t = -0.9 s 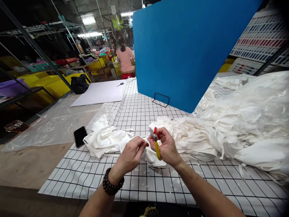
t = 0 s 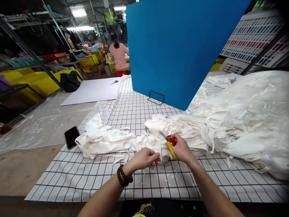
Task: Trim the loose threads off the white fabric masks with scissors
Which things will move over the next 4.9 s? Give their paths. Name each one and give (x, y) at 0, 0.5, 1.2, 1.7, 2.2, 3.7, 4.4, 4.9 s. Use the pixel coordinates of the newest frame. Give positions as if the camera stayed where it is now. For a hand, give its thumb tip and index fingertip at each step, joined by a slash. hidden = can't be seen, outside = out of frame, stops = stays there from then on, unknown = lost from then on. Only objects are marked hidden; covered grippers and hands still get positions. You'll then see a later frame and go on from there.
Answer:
red and yellow handled scissors: (170, 143) (206, 176) (204, 190) (192, 164) (210, 169) (204, 179) (204, 179) (201, 177)
white fabric mask: hidden (190, 145) (196, 150) (198, 144) (202, 144) (203, 147) stops
left hand: (160, 153)/(160, 162) (166, 164)/(169, 169) (186, 169)/(183, 170) (185, 163)/(184, 169) (191, 160)/(193, 164) (192, 164)/(193, 169) stops
right hand: (166, 144)/(170, 141) (193, 177)/(197, 171) (197, 190)/(197, 179) (187, 165)/(191, 159) (199, 168)/(206, 165) (199, 177)/(208, 178) (198, 178)/(210, 180) (197, 178)/(210, 181)

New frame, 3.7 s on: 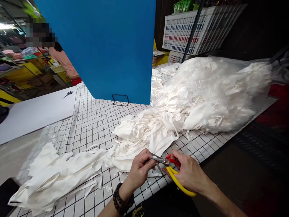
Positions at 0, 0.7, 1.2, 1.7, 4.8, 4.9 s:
red and yellow handled scissors: (170, 167) (169, 168) (167, 166) (177, 142) (166, 161) (161, 167)
white fabric mask: (162, 139) (160, 139) (161, 140) (157, 140) (103, 165) (105, 163)
left hand: (156, 160)/(159, 164) (155, 161)/(159, 165) (155, 161)/(158, 166) (146, 156)/(150, 161) (134, 164)/(141, 166) (135, 163)/(141, 165)
right hand: (166, 167)/(172, 164) (165, 169)/(173, 166) (165, 169)/(174, 166) (175, 143)/(177, 138) (160, 169)/(166, 164) (156, 172)/(161, 164)

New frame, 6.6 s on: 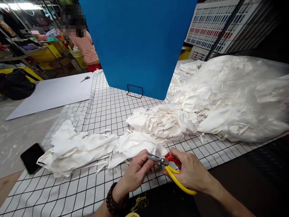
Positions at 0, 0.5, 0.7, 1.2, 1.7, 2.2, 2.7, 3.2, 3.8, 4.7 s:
red and yellow handled scissors: (168, 165) (181, 158) (171, 152) (152, 140) (157, 194) (167, 154) (162, 144) (165, 143) (187, 103) (168, 151)
white fabric mask: (135, 145) (138, 145) (121, 146) (86, 150) stops
white fabric mask: hidden hidden hidden hidden (164, 143) (160, 143) (147, 149) (151, 145) (171, 128) (137, 142)
left hand: (153, 159)/(159, 165) (139, 160)/(144, 165) unknown
right hand: (164, 170)/(175, 164) (172, 160)/(181, 157) unknown

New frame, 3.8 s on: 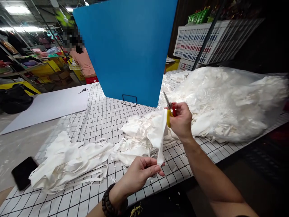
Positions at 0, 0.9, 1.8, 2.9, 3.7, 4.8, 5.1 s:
red and yellow handled scissors: (170, 110) (158, 154) (157, 163) (158, 168) (168, 157) (132, 125) (126, 141)
white fabric mask: (158, 133) (129, 148) (130, 148) (130, 149) (130, 148) (111, 153) (111, 158)
left hand: (163, 167)/(165, 173) (138, 160)/(142, 163) (140, 162)/(144, 165) (140, 167)/(144, 170) (138, 165)/(142, 169) (96, 184)/(98, 194) (99, 188)/(99, 201)
right hand: (165, 112)/(169, 108) (153, 165)/(159, 154) (154, 173)/(161, 162) (154, 174)/(161, 165) (158, 162)/(164, 158) (128, 133)/(133, 127) (126, 146)/(130, 140)

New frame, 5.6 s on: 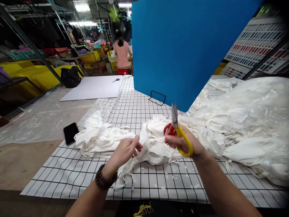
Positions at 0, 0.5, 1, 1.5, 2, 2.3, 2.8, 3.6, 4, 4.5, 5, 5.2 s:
red and yellow handled scissors: (177, 131) (171, 143) (170, 134) (182, 156) (177, 162) (177, 164) (176, 165) (170, 141) (162, 184) (180, 197) (206, 152) (192, 159)
white fabric mask: (140, 149) (146, 139) (160, 146) (159, 158) (158, 160) (159, 162) (159, 164) (108, 135) stops
left hand: (140, 138)/(142, 151) (160, 145)/(164, 154) (163, 154)/(164, 158) (159, 151)/(160, 155) (160, 156)/(162, 162) (161, 157)/(163, 163) (161, 159)/(161, 167) (98, 118)/(96, 119) (170, 151)/(175, 164) (181, 155)/(184, 158) (184, 157)/(185, 162) (180, 155)/(181, 162)
right hand: (163, 139)/(167, 134) (160, 147)/(167, 142) (160, 140)/(166, 133) (172, 162)/(179, 152) (172, 170)/(181, 160) (171, 171)/(183, 163) (172, 172)/(183, 166) (171, 144)/(173, 141) (168, 186)/(167, 179) (178, 199)/(180, 188) (190, 147)/(192, 147) (184, 155)/(184, 156)

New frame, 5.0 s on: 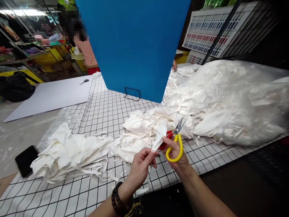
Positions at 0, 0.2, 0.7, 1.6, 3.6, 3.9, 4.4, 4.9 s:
red and yellow handled scissors: (175, 140) (165, 150) (170, 161) (169, 164) (189, 117) (150, 148) (148, 155) (155, 147)
white fabric mask: (159, 135) (158, 136) (159, 138) (158, 139) (155, 138) (145, 136) (143, 137) (148, 132)
left hand: (156, 152)/(158, 155) (151, 151)/(154, 157) (154, 154)/(157, 158) (153, 157)/(157, 162) (124, 141)/(125, 143) (129, 152)/(129, 152) (124, 151)/(121, 146) (142, 153)/(139, 150)
right hand: (161, 139)/(163, 138) (157, 149)/(158, 148) (166, 168)/(171, 156) (164, 166)/(173, 161) (176, 114)/(182, 112) (144, 151)/(149, 142) (145, 157)/(148, 152) (151, 150)/(155, 145)

